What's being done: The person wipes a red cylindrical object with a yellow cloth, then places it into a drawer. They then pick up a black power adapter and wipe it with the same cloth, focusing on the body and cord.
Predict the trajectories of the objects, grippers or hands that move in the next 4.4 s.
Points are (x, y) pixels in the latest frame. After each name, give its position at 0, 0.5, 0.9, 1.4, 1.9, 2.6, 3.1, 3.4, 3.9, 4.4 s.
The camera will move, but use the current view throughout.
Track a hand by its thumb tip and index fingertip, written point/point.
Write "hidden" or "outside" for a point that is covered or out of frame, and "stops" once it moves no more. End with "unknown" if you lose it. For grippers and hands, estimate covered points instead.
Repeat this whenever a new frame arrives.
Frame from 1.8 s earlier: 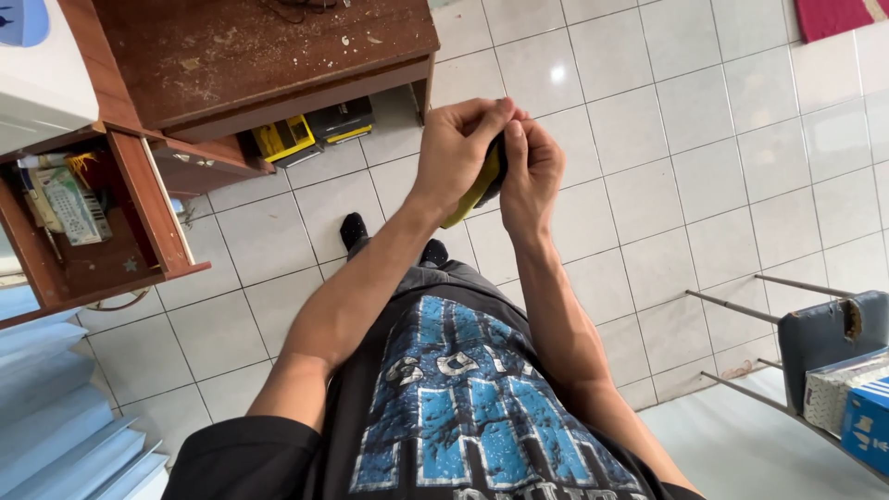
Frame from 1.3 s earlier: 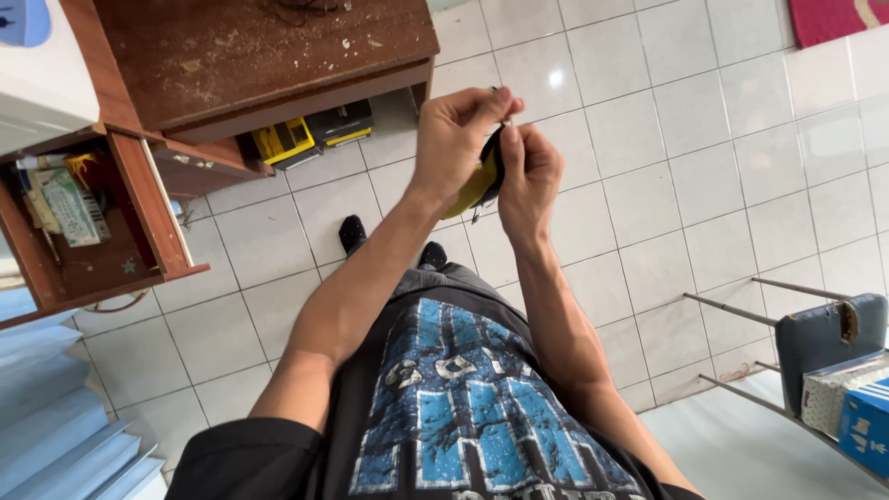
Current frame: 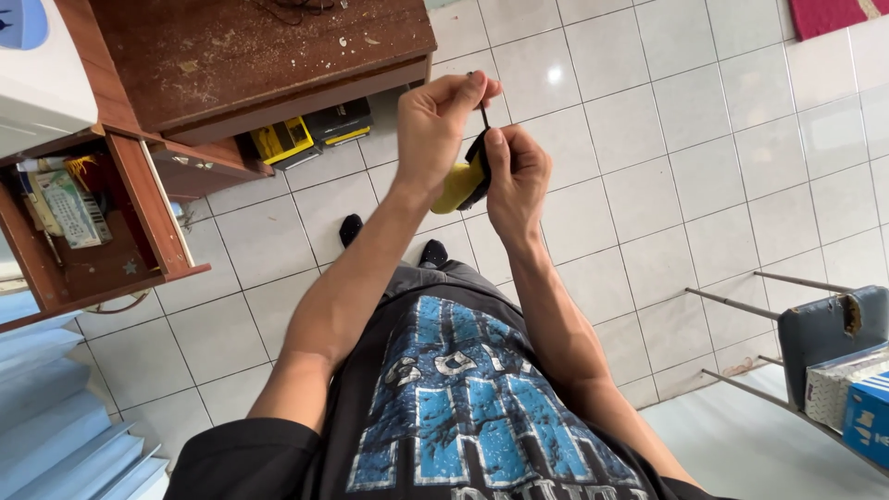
yellow and dark grey cloth: (460, 182) (467, 183) (473, 177) (467, 184) (460, 181) (458, 186) (452, 190) (453, 189) (446, 191) (444, 218)
black power adapter with cord: (485, 117) (492, 116) (496, 115) (495, 117) (484, 119) (484, 120) (476, 122) (477, 123) (463, 107) (404, 171)
left hand: (487, 78)/(495, 87) (501, 91)/(511, 105) (508, 93)/(517, 107) (506, 97)/(512, 109) (490, 78)/(501, 91) (489, 94)/(501, 103) (473, 77)/(488, 87) (482, 88)/(491, 93) (454, 40)/(468, 71) (423, 16)/(442, 42)
right hand: (494, 130)/(487, 159) (501, 126)/(491, 154) (508, 125)/(500, 156) (505, 122)/(493, 152) (494, 137)/(485, 163) (494, 131)/(487, 160) (488, 140)/(479, 167) (490, 138)/(481, 167) (481, 143)/(474, 174) (471, 174)/(465, 201)

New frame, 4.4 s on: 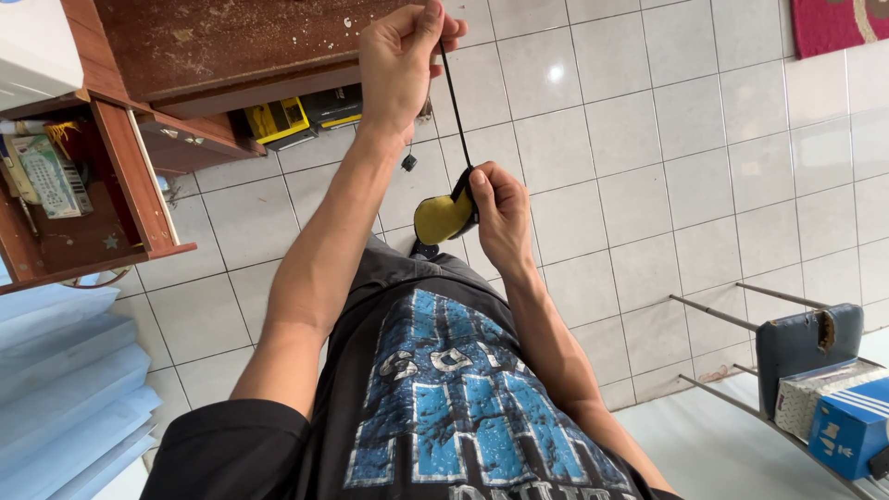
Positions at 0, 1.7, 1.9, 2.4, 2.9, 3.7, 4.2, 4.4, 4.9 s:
yellow and dark grey cloth: (446, 214) (429, 178) (438, 208) (499, 175) (464, 249) (447, 221) (503, 202) (503, 215) (516, 203)
black power adapter with cord: (408, 162) (408, 213) (392, 219) (425, 199) (448, 226) (443, 155) (451, 116) (453, 113) (465, 86)
left hand: (440, 2)/(458, 32) (299, 61)/(233, 30) (400, 193)/(410, 167) (443, 164)/(462, 174) (529, 23)/(537, 35) (447, 172)/(443, 123) (464, 147)/(453, 86) (462, 143)/(449, 81) (469, 114)/(466, 60)
right hand: (477, 171)/(468, 198) (425, 138)/(417, 173) (438, 115)/(424, 160) (503, 166)/(484, 133) (457, 192)/(451, 203) (465, 163)/(453, 160) (503, 171)/(565, 171) (492, 167)/(495, 170) (508, 154)/(509, 154)

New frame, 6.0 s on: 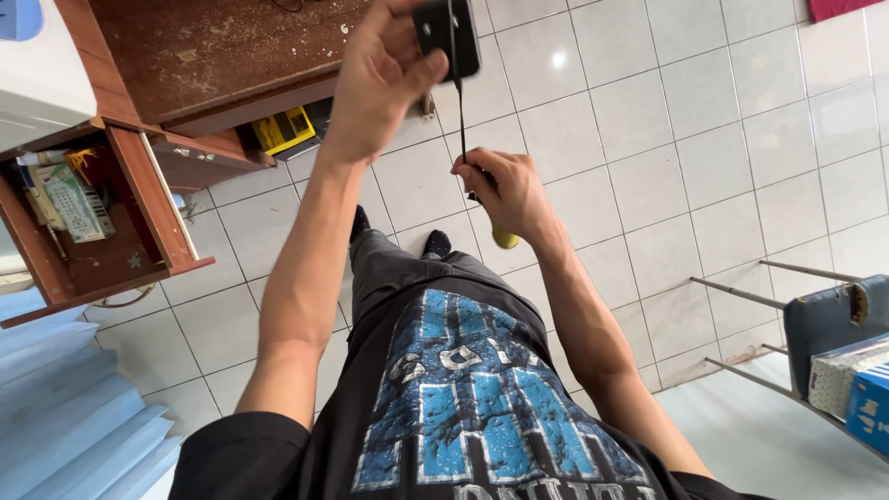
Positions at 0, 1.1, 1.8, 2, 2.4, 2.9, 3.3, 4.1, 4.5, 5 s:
yellow and dark grey cloth: (501, 229) (529, 171) (480, 208) (478, 208) (504, 216) (485, 209) (492, 212) (557, 152) (536, 167) (549, 144)
black power adapter with cord: (449, 37) (489, 136) (480, 85) (454, 57) (443, 33) (448, 41) (444, 34) (486, 104) (481, 107) (501, 132)
left hand: (448, 65)/(435, 11) (483, 158)/(493, 106) (472, 104)/(474, 56) (455, 70)/(446, 33) (432, 32)/(443, 19) (441, 41)/(447, 33) (432, 30)/(454, 39) (486, 106)/(480, 83) (481, 105)/(472, 88) (502, 138)/(501, 109)
right hand: (462, 164)/(462, 175) (526, 95)/(528, 110) (469, 146)/(466, 168) (465, 158)/(465, 167) (462, 151)/(459, 168) (455, 161)/(456, 169) (461, 156)/(457, 171) (515, 109)/(529, 112) (517, 110)/(523, 115) (523, 98)/(532, 102)

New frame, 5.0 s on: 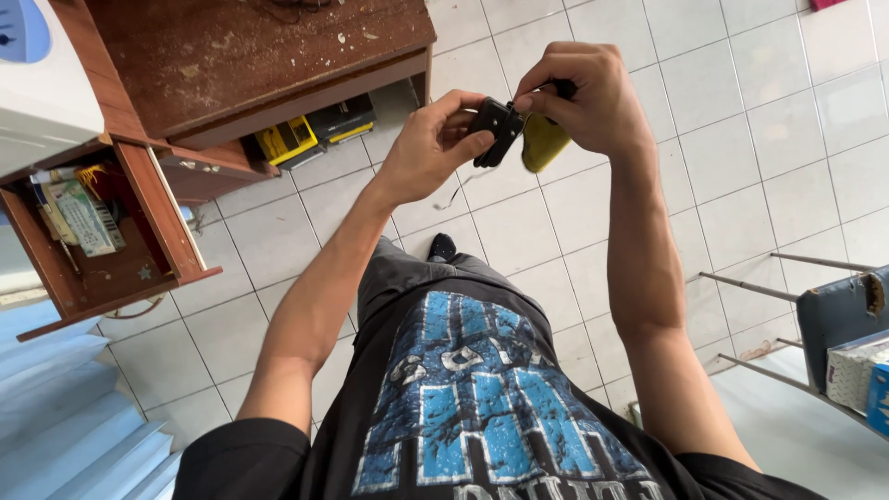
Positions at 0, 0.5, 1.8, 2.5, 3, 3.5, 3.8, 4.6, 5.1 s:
yellow and dark grey cloth: (543, 140) (490, 184) (541, 145) (549, 135) (468, 208) (523, 169) (540, 155) (478, 192) (499, 201)
black power adapter with cord: (495, 131) (490, 120) (494, 125) (513, 154) (498, 80) (473, 70) (490, 110) (492, 102) (466, 63)
left hand: (494, 136)/(494, 108) (482, 122)/(492, 88) (496, 134)/(490, 96) (507, 168)/(513, 119) (496, 86)/(489, 52) (477, 83)/(460, 44) (491, 124)/(481, 77) (485, 112)/(483, 69) (469, 71)/(452, 39)
right hand: (516, 95)/(525, 99) (499, 118)/(504, 143) (507, 112)/(536, 105) (541, 104)/(540, 117) (470, 136)/(467, 164) (496, 121)/(500, 134) (512, 97)/(530, 97) (476, 134)/(484, 165) (476, 151)/(493, 171)

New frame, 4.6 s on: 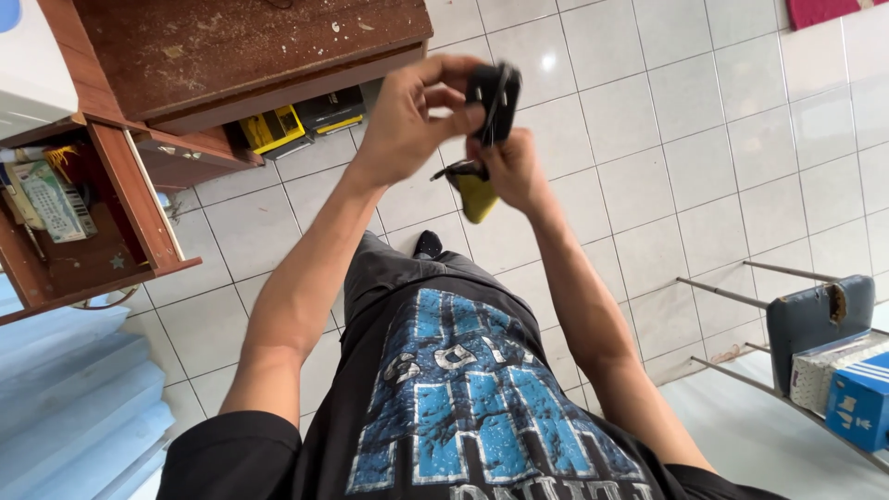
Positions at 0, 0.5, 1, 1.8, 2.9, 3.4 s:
yellow and dark grey cloth: (474, 192) (495, 201) (524, 139) (488, 168) (455, 154) (463, 176)
black power adapter with cord: (493, 101) (468, 60) (487, 116) (498, 122) (389, 102) (403, 87)
left hand: (488, 111)/(487, 67) (471, 68)/(454, 34) (488, 133)/(485, 91) (487, 135)/(496, 90) (352, 108)/(409, 70) (344, 75)/(389, 37)
right hand: (474, 132)/(480, 164) (475, 149)/(491, 170) (497, 107)/(522, 101) (496, 102)/(494, 119) (485, 82)/(470, 81) (500, 125)/(463, 108)

